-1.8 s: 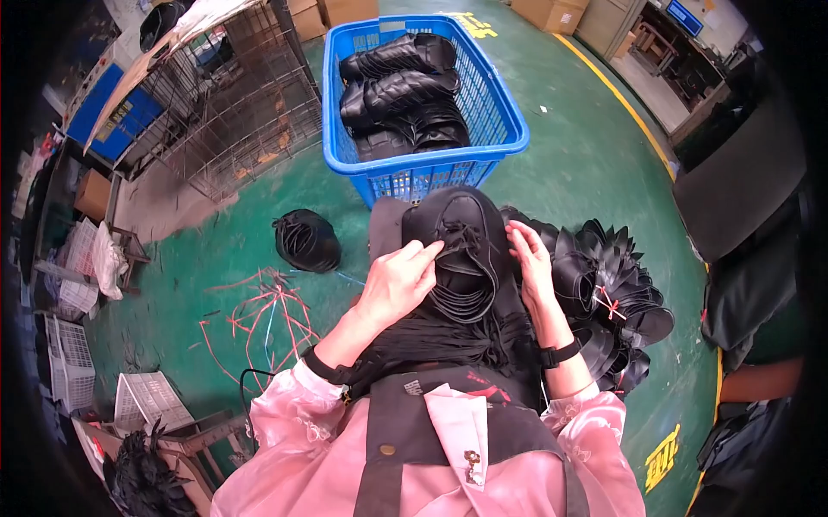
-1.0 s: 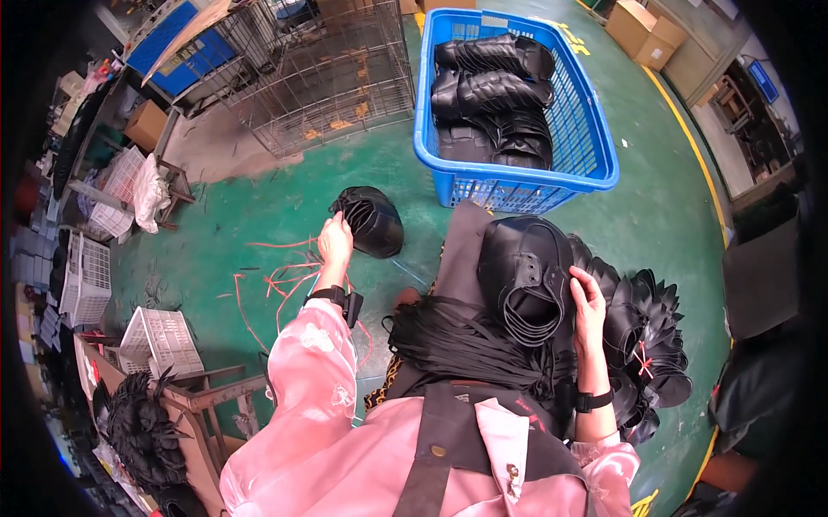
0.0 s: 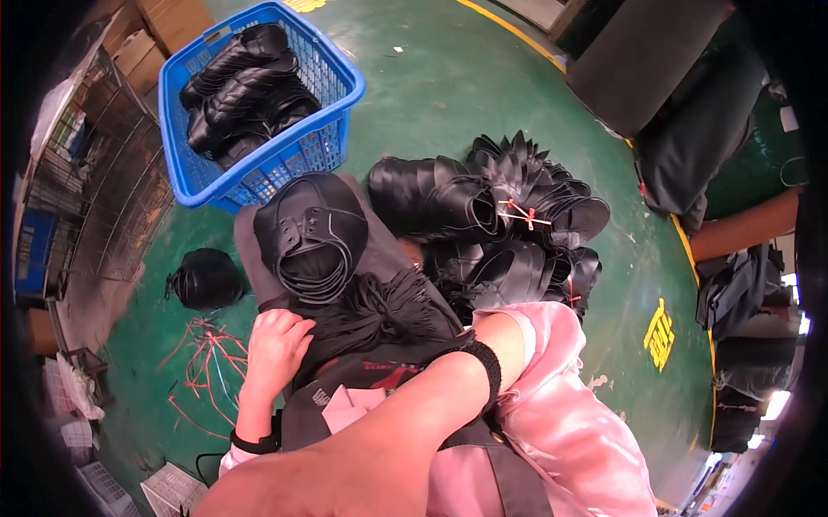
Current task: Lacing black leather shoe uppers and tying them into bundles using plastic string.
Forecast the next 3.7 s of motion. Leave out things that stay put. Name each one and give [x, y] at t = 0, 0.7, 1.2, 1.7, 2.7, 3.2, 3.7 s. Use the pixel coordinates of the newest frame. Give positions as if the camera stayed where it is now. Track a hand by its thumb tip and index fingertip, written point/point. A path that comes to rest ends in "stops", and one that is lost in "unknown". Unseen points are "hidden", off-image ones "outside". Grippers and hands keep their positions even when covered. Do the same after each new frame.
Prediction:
black shoelace: hidden hidden [264, 323] [317, 315] [335, 288] [277, 227] [279, 220]
left hand: [309, 340]/[309, 329] [301, 331]/[301, 326] [245, 326]/[244, 325] [306, 322]/[304, 314] [335, 308]/[337, 290] [271, 229]/[268, 223] [273, 222]/[271, 219]

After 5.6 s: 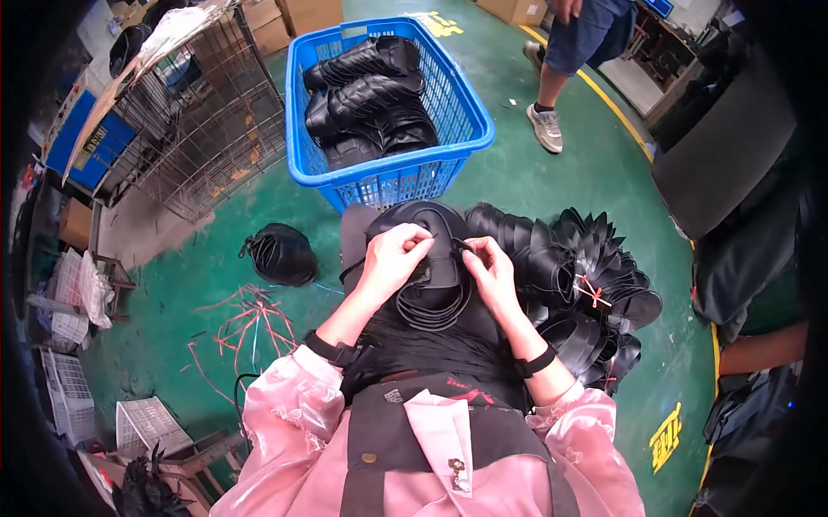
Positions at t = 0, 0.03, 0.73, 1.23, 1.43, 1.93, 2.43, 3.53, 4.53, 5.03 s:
black leather shoe upper: [430, 261] [430, 262] [427, 258] [428, 259] [426, 263] [426, 258] [421, 268] [434, 264] [447, 261] [432, 263]
black shoelace: [437, 240] [439, 242] [450, 250] [451, 244] [472, 237] [428, 247] [404, 252] [429, 252] [494, 256] [446, 253]
left hand: [430, 242]/[428, 239] [433, 245]/[431, 241] [441, 252]/[436, 251] [445, 251]/[445, 244] [444, 273]/[439, 249] [386, 246]/[392, 244] [394, 253]/[401, 249] [413, 245]/[414, 218] [399, 238]/[407, 215] [366, 232]/[372, 219]
right hand: [459, 259]/[463, 249] [463, 257]/[465, 250] [455, 261]/[458, 253] [457, 244]/[458, 241] [529, 217]/[524, 218] [507, 204]/[503, 188] [416, 262]/[415, 242] [467, 250]/[463, 257] [535, 268]/[533, 270] [479, 264]/[492, 240]

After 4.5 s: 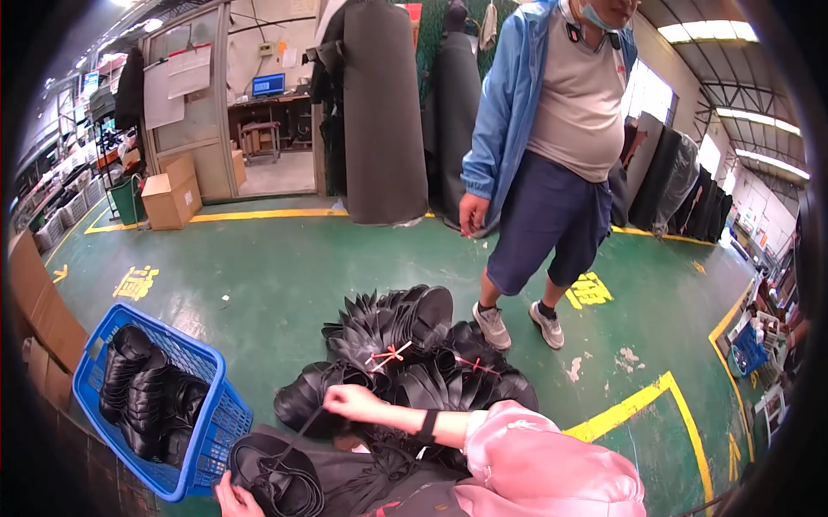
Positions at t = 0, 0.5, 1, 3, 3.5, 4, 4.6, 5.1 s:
black leather shoe upper: [274, 473] [271, 483] [267, 488] [271, 485] [268, 486] [273, 486] [261, 495] [274, 488]
black shoelace: [300, 432] [270, 468] [236, 507] [265, 479] [259, 487] [249, 510] [238, 496] [232, 480]
left hand: [244, 488]/[231, 472] [231, 502]/[225, 492] outside [258, 494]/[257, 491] [261, 497]/[262, 493] outside [208, 501]/[208, 495] [220, 482]/[217, 473]
right hand: [327, 407]/[330, 408] [290, 454]/[280, 432] [279, 482]/[274, 458] [266, 452]/[252, 441] [270, 492]/[250, 479] [308, 480]/[308, 465] [242, 465]/[233, 463] [258, 494]/[248, 498]

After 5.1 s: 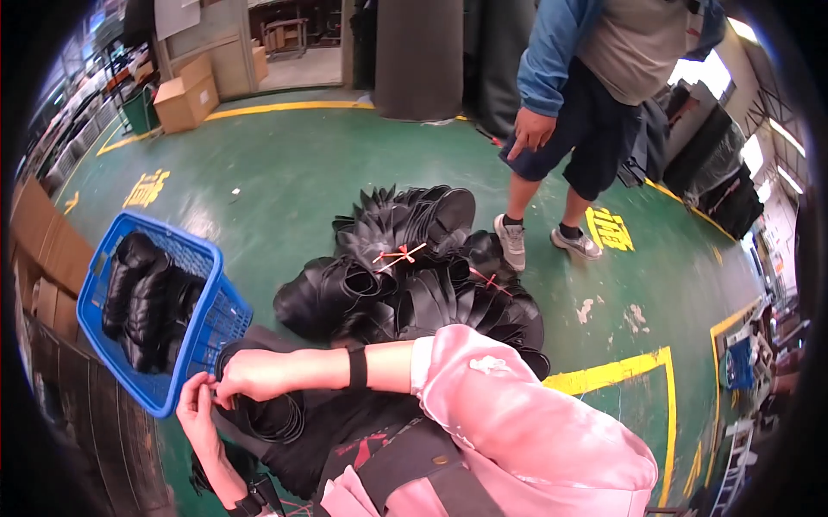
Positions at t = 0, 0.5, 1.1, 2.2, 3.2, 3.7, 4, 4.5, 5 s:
black leather shoe upper: [259, 394] [257, 406] [248, 394] [265, 391] [262, 396] [259, 386] [257, 380] [253, 387] [187, 445]
black shoelace: [216, 384] [223, 392] [240, 391] [232, 381] [231, 385] [247, 380] [252, 380] [208, 427] [174, 465]
left hand: [204, 386]/[203, 375] [224, 392]/[216, 373] [233, 404]/[240, 415] [231, 393]/[228, 379] [225, 411]/[223, 410] [259, 409]/[241, 387] [250, 406]/[243, 390] [245, 410]/[232, 394] [199, 476]/[185, 471]
right hand: [240, 402]/[230, 406] [229, 382]/[221, 376] [248, 335]/[255, 358] [239, 386]/[243, 388] [232, 366]/[237, 362] [246, 364]/[249, 358] [252, 354]/[252, 348] [265, 336]/[262, 339] [276, 364]/[267, 348]

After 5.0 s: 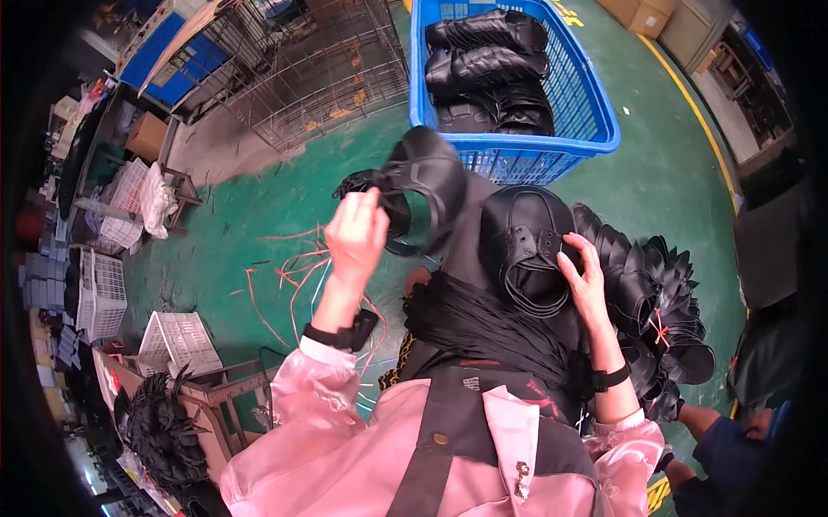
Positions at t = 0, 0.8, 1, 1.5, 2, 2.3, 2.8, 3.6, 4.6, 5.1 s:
black leather shoe upper: [420, 187] [379, 204] stops
black leather shoe upper: [528, 246] [526, 246] [530, 248] [538, 246] [538, 246] [538, 246] [538, 246] [538, 246] [528, 247] [545, 255]
black shoelace: [386, 181] [356, 181] stops
black shoelace: hidden hidden hidden hidden [430, 283] [501, 42] [597, 322] [549, 257] [410, 275] hidden
left hand: [377, 208]/[377, 192] [355, 198]/[349, 181] [444, 265]/[448, 257] [486, 319]/[491, 315] [445, 235]/[448, 228] outside [608, 335]/[618, 331] [451, 152]/[459, 137] [403, 229]/[403, 219] [82, 207]/[85, 199]
right hand: [559, 259]/[568, 240] [562, 254]/[565, 237] [578, 259]/[578, 244] [576, 358]/[581, 330] [564, 385]/[565, 366] [570, 384]/[572, 360] [590, 326]/[600, 285] [589, 323]/[576, 312] [531, 307]/[545, 271] [536, 312]/[541, 301]

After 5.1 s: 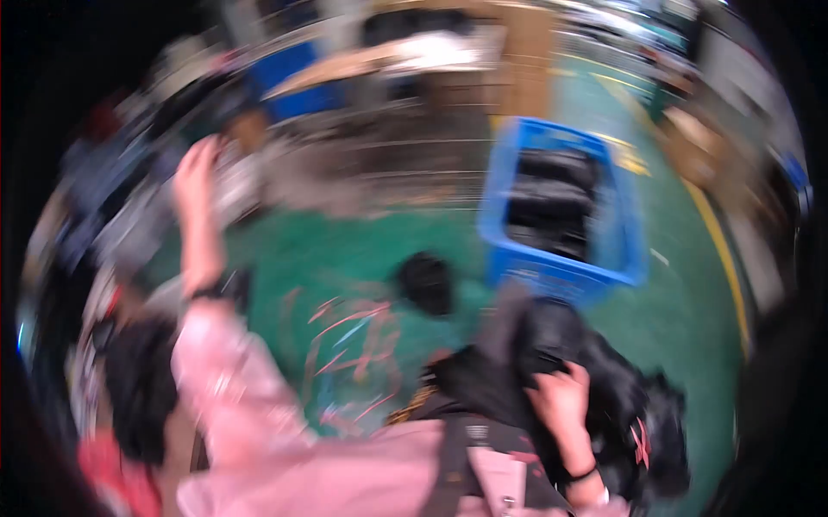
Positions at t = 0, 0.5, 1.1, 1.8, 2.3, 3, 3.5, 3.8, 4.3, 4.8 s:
black leather shoe upper: [550, 346] [546, 351] [550, 348] [532, 360] [534, 360] [537, 360] stops
black shoelace: hidden hidden [516, 355] [517, 354] [525, 353] [523, 349] [557, 357] [558, 356] [555, 355] [594, 358]
left hand: [211, 147]/[212, 144] [528, 312]/[530, 310] [512, 355]/[513, 354] [507, 354]/[511, 351] [515, 356]/[517, 351] [547, 302]/[552, 301] [552, 357]/[551, 353] [551, 357]/[550, 354] [550, 360]/[552, 350] [522, 353]/[525, 344]
right hand: [532, 392]/[538, 382] [510, 408]/[522, 405] [526, 365]/[525, 359] [529, 369]/[531, 358] [526, 363]/[530, 359] [540, 374]/[558, 364] [579, 363]/[573, 378] [577, 364]/[571, 377] [562, 359]/[562, 356] [679, 359]/[678, 348]

